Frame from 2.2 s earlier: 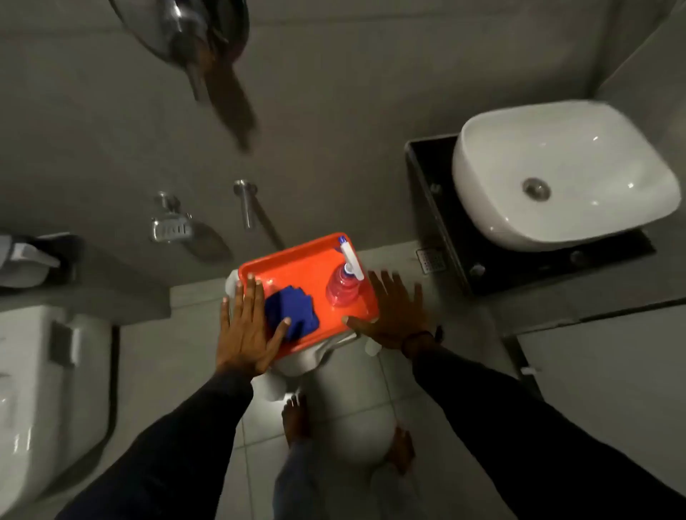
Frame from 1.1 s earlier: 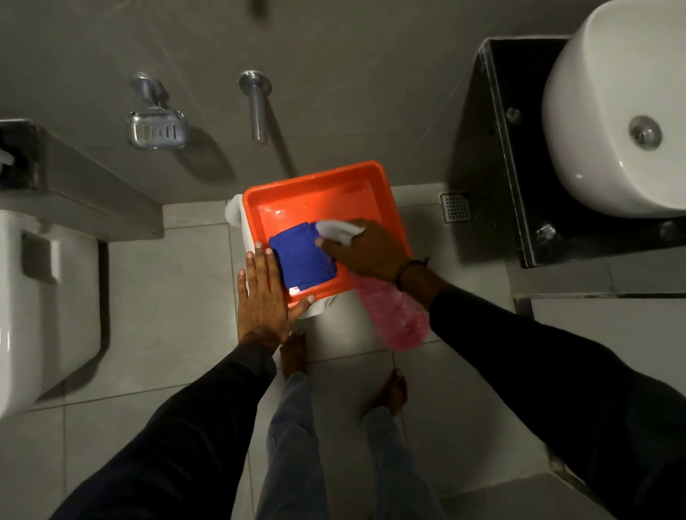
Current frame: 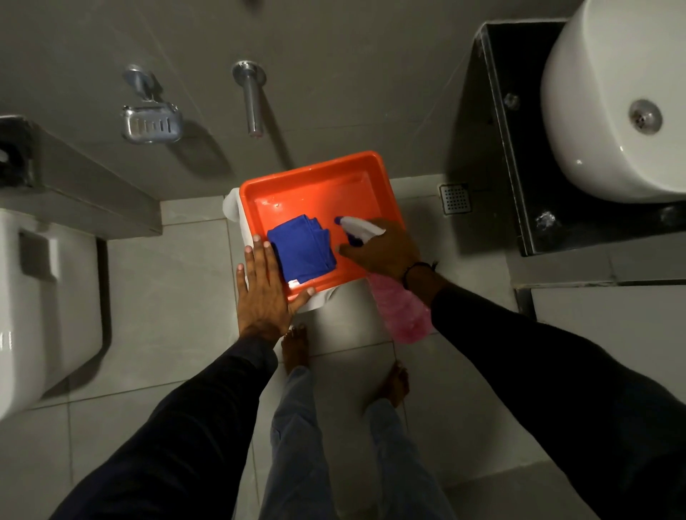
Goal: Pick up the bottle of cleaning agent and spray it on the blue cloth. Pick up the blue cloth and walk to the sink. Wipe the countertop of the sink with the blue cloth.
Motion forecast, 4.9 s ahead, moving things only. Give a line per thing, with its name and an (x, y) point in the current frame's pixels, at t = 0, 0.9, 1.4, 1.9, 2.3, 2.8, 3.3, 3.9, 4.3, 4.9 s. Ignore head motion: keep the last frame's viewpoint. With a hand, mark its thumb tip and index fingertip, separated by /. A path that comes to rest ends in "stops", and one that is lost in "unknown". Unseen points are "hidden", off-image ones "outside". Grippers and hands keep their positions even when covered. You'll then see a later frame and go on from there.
pink spray bottle: (390, 287) (373, 207) stops
blue cloth: (302, 250) (302, 250) (308, 251) (312, 248) (402, 273) (538, 245) (549, 230) (541, 245) (536, 200) (524, 162)
left hand: (312, 287)/(267, 247) (308, 286)/(266, 243) (293, 239)/(291, 215) (297, 244)/(294, 236) (407, 270)/(401, 265) (546, 235)/(533, 223) (554, 215)/(535, 195) (566, 269)/(563, 230) (563, 227)/(551, 190) (545, 175)/(539, 138)
right hand: (340, 247)/(344, 223) (362, 200)/(379, 194) (311, 260)/(332, 259) (327, 259)/(351, 260) (437, 278)/(449, 278) (571, 257)/(578, 261) (659, 214)/(676, 236) (665, 133)/(683, 114) (660, 113)/(684, 95) (634, 112)/(662, 95)

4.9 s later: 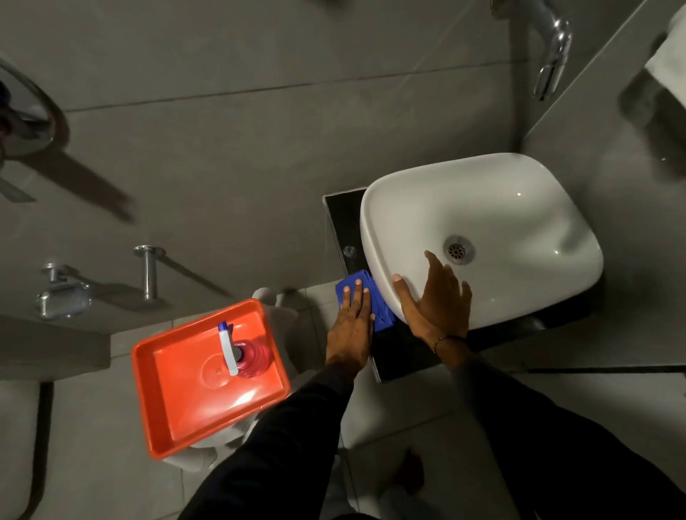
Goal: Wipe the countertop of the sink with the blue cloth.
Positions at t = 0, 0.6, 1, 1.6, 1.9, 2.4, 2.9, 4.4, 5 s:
blue cloth: (363, 300) (340, 222) (341, 228) (338, 218) (355, 278) (393, 371) (394, 374) (587, 313) (485, 357)
left hand: (371, 315)/(363, 285) (345, 231)/(341, 209) (347, 242)/(344, 220) (345, 237)/(341, 215) (362, 294)/(356, 267) (391, 393)/(391, 356) (359, 358)/(359, 321) (417, 316)/(402, 276) (411, 318)/(393, 282)
right hand: (397, 277)/(430, 254) (399, 276)/(430, 255) (398, 276)/(427, 256) (398, 277)/(427, 257) (399, 278)/(425, 258) (425, 294)/(443, 272) (386, 411)/(390, 374) (573, 329)/(578, 303) (479, 384)/(473, 351)

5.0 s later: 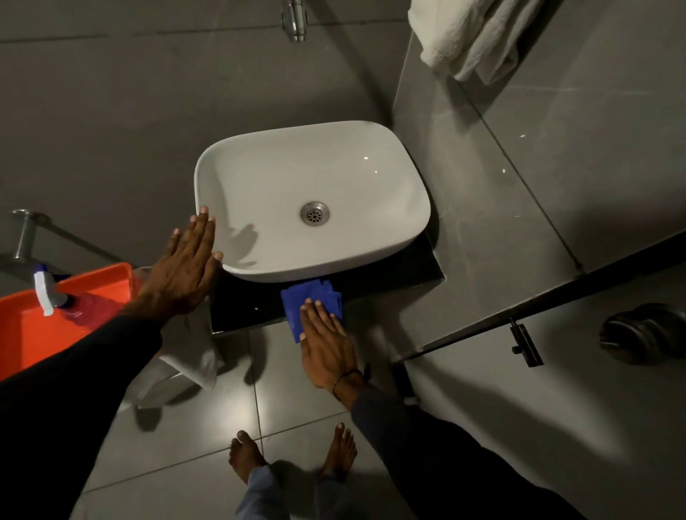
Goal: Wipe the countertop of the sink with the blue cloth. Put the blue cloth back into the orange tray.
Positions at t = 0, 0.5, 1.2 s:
blue cloth: (312, 308) (297, 314) (197, 360)
left hand: (213, 258)/(203, 226) (288, 328)/(279, 332) (170, 374)/(177, 373)
right hand: (303, 333)/(305, 304) (307, 307)/(312, 291) (197, 354)/(210, 349)

